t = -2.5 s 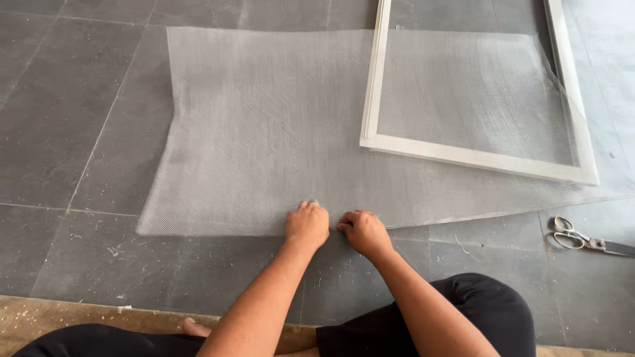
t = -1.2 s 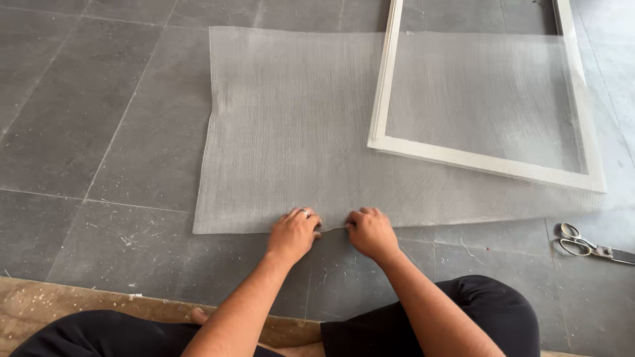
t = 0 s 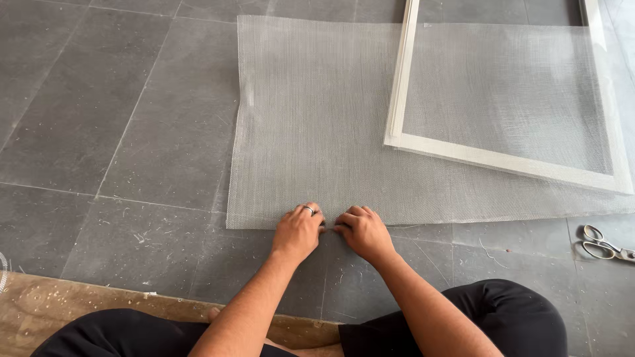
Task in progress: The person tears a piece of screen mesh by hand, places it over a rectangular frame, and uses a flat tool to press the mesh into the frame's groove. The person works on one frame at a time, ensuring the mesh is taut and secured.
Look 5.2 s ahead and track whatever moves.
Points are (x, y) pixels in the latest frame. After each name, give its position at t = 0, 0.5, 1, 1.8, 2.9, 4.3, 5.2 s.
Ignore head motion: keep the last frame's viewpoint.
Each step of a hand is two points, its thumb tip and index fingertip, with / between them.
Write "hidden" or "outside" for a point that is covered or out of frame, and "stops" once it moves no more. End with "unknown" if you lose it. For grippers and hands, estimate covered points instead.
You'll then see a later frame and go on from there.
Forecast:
grey screen mesh sheet: (417, 119) (425, 128) (429, 126) (437, 129) (452, 123) (433, 111) (405, 114)
left hand: (322, 228)/(319, 221) (326, 234)/(321, 223) (318, 229)/(316, 222) (307, 236)/(307, 225) (304, 226)/(303, 222) (251, 199)/(258, 198) (345, 190)/(330, 183)
right hand: (336, 227)/(339, 223) (352, 222)/(357, 221) (333, 229)/(336, 226) (323, 240)/(326, 230) (318, 229)/(322, 226) (371, 223)/(375, 185) (376, 204)/(385, 173)

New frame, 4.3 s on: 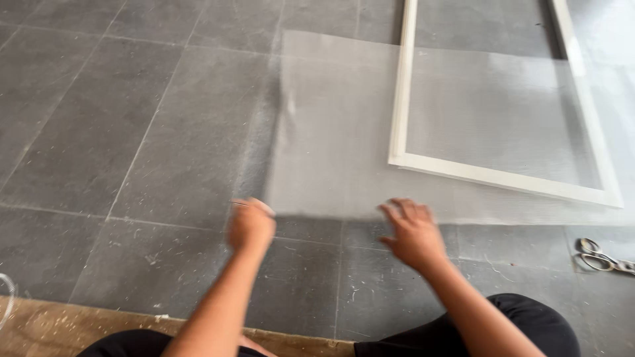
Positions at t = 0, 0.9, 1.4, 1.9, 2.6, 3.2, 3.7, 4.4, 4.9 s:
grey screen mesh sheet: (432, 134) (404, 137) (389, 135) (230, 119) (180, 111) (151, 77) (216, 82) (234, 90) (244, 117)
white rectangular window frame: (491, 74) (491, 74) (491, 74) (491, 74) (523, 58) (398, 106) (313, 116) (307, 119) (280, 118)
left hand: (259, 218)/(265, 217) (350, 208)/(335, 202) (337, 190)/(322, 182) (263, 196)/(258, 204) (224, 193)/(228, 196) (195, 109)/(198, 116) (298, 150)/(291, 146) (300, 169)/(298, 167) (269, 232)/(266, 231)
right hand: (377, 239)/(379, 203) (381, 221)/(389, 191) (561, 270)/(578, 271) (387, 187)/(389, 174) (503, 205)/(503, 181) (284, 229)/(280, 205) (425, 203)/(431, 168) (386, 200)/(396, 177) (370, 243)/(366, 238)

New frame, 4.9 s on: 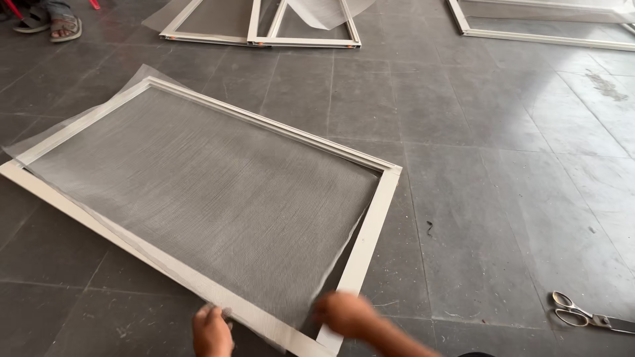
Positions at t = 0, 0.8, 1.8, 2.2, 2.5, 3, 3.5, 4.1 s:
grey screen mesh sheet: (198, 188) (198, 185) (255, 162) (261, 163) (259, 168) (262, 184) (266, 188) (250, 211)
white rectangular window frame: (208, 193) (219, 200) (259, 183) stops
left hand: (219, 304)/(218, 303) (240, 316)/(210, 315) (151, 298)/(160, 299) (148, 302)/(160, 300) (140, 312)/(147, 311) (148, 319)/(144, 318) (167, 318)/(150, 320) (158, 339)/(125, 344)
right hand: (320, 309)/(319, 304) (363, 301)/(351, 273) (377, 245)/(394, 240) (382, 256)/(398, 244) (380, 262)/(392, 254) (387, 274)/(392, 269) (411, 272)/(412, 276) outside

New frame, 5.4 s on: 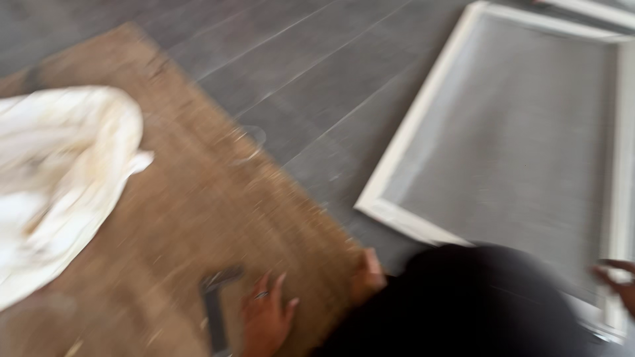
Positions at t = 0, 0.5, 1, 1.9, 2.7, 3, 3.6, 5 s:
grey screen mesh sheet: (516, 154) (516, 154) (516, 154) (529, 142) (548, 124) (542, 130) (540, 128) (540, 124)
dark metal try square: (213, 302) (230, 231) (253, 137) outside outside outside outside outside
left hand: (291, 301)/(275, 277) (224, 276)/(200, 278) (261, 150)/(256, 137) (448, 229)/(448, 225) (448, 210)/(443, 190) (404, 184)/(389, 181) (417, 193)/(424, 197) (433, 188)/(437, 195)

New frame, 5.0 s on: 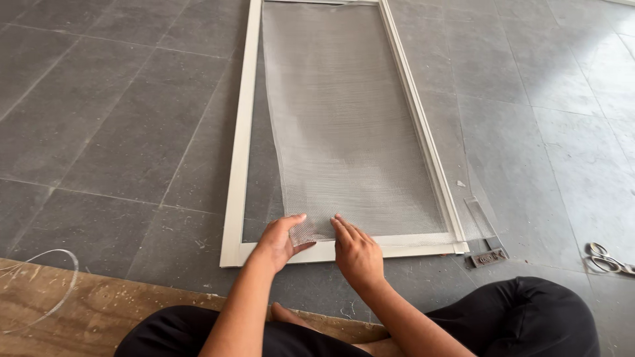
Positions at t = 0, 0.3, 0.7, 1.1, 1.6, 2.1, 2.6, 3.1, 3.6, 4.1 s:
grey screen mesh sheet: (355, 117) (360, 109) (361, 113) (357, 118) (362, 123) (360, 111) (350, 113) (341, 105) (352, 103) (352, 103)
left hand: (303, 215)/(310, 216) (311, 226)/(315, 228) (303, 217)/(308, 218) (292, 211)/(301, 217) (284, 203)/(298, 209) (281, 219)/(276, 223) (258, 202)/(249, 196) (247, 215)/(233, 211) (250, 192)/(240, 182) (244, 189)/(234, 181)
right hand: (338, 235)/(335, 219) (338, 237)/(333, 221) (337, 238)/(330, 225) (333, 259)/(323, 243) (327, 265)/(318, 249) (459, 208)/(487, 193) (453, 200)/(455, 194) (434, 213)/(445, 207) (442, 194)/(443, 181) (450, 190)/(451, 177)

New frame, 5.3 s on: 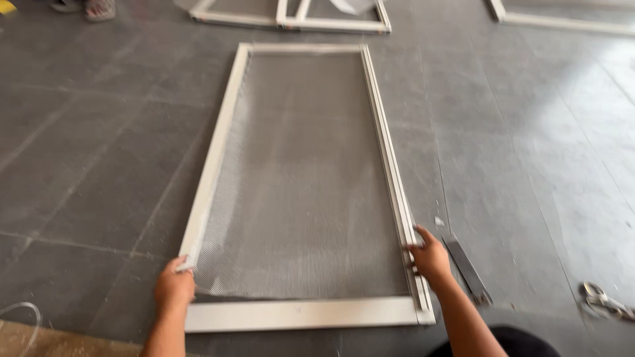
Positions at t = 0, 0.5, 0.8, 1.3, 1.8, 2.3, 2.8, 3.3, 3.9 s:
grey screen mesh sheet: (306, 159) (297, 156) (307, 168) (302, 176) (304, 183) (298, 194) (298, 194) (294, 196) (288, 199)
dark metal try square: (468, 276) (462, 264) (462, 271) (479, 243) (209, 280) (204, 278) stops
left hand: (190, 269)/(186, 257) (182, 277)/(171, 273) (189, 282)/(182, 276) (195, 286)/(190, 282) (196, 287)/(192, 283) (196, 283)/(185, 278) (193, 286)/(184, 276) (192, 285)/(180, 275) (188, 285)/(182, 283)
right hand: (409, 248)/(415, 226) (463, 280)/(503, 298) (471, 294)/(479, 301) (495, 259)/(501, 260) (250, 284)/(253, 285) (245, 286)/(250, 287) (243, 287)/(250, 289) stops

